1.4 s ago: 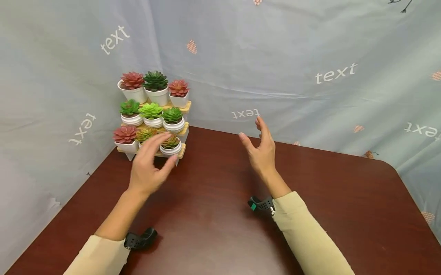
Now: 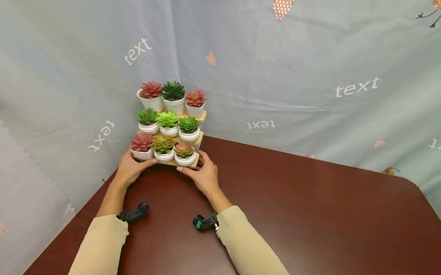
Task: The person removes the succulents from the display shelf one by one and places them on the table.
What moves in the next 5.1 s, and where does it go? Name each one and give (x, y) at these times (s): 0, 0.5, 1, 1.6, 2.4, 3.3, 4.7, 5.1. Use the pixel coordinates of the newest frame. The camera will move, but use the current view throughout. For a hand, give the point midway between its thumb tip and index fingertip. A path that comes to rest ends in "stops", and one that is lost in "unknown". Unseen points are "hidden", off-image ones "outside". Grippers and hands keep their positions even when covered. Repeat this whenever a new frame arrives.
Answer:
three-tier wooden succulent shelf: (169, 137) (170, 136) (171, 136) (174, 136) (180, 137) stops
red succulent in square white pot: (142, 147) (142, 146) (143, 146) (146, 146) (152, 147) (153, 147) (145, 145) (145, 145)
yellow-green succulent in round ribbed pot: (163, 148) (164, 148) (165, 148) (168, 149) (173, 149) (175, 149) (168, 147) (168, 147)
left hand: (143, 151) (144, 151) (146, 151) (148, 151) (148, 153) (146, 152) (135, 146) (135, 144)
right hand: (179, 156) (179, 157) (181, 156) (182, 156) (185, 159) (187, 159) (192, 155) (192, 155)

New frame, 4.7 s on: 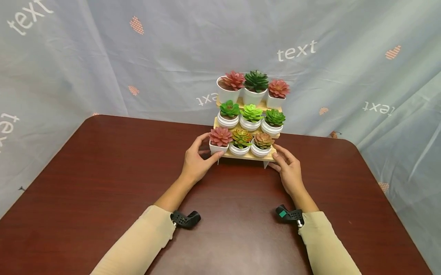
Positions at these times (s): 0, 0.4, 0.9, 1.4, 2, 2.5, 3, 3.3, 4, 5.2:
red succulent in square white pot: (220, 141) (220, 141) (220, 141) (211, 135) (183, 123) (186, 127) (193, 125) (199, 125) stops
left hand: (208, 143) (210, 140) (211, 141) (203, 137) (176, 123) (179, 127) (186, 125) (190, 125) (191, 126) (194, 108)

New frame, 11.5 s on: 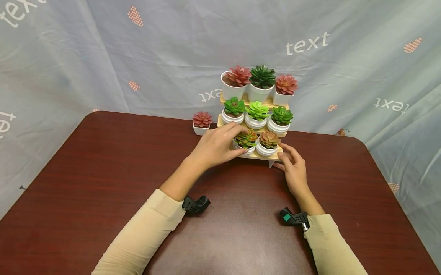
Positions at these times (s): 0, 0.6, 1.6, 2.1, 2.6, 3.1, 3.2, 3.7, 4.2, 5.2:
yellow-green succulent in round ribbed pot: (246, 141) (247, 142) (246, 142) (246, 143) (230, 126) (194, 106) (190, 105) (185, 106) (182, 111) (178, 120)
left hand: (238, 142) (239, 142) (239, 142) (238, 143) (225, 128) (191, 107) (188, 106) (182, 107) (179, 110) (175, 119)

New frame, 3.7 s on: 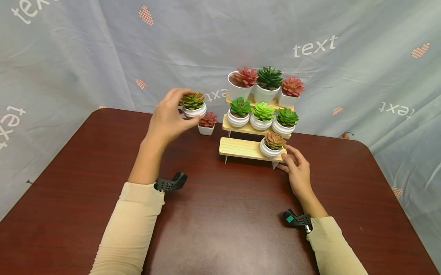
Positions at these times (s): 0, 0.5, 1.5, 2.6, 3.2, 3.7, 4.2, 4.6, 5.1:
yellow-green succulent in round ribbed pot: (194, 105) (189, 110) (185, 119) (186, 122) stops
left hand: (188, 106) (185, 109) (180, 118) (182, 121) (183, 123) (183, 119) (181, 117) (189, 108) (214, 118)

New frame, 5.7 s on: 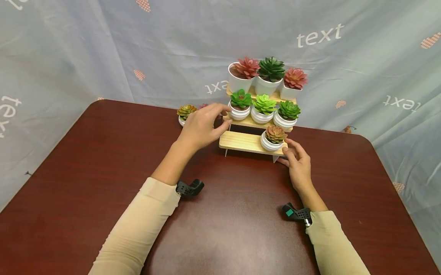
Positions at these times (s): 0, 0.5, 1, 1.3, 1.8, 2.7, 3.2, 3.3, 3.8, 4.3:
left hand: (221, 117) (227, 120) (237, 128) (242, 134) (244, 139) (247, 138) (263, 136) (266, 135) (271, 138) (270, 143)

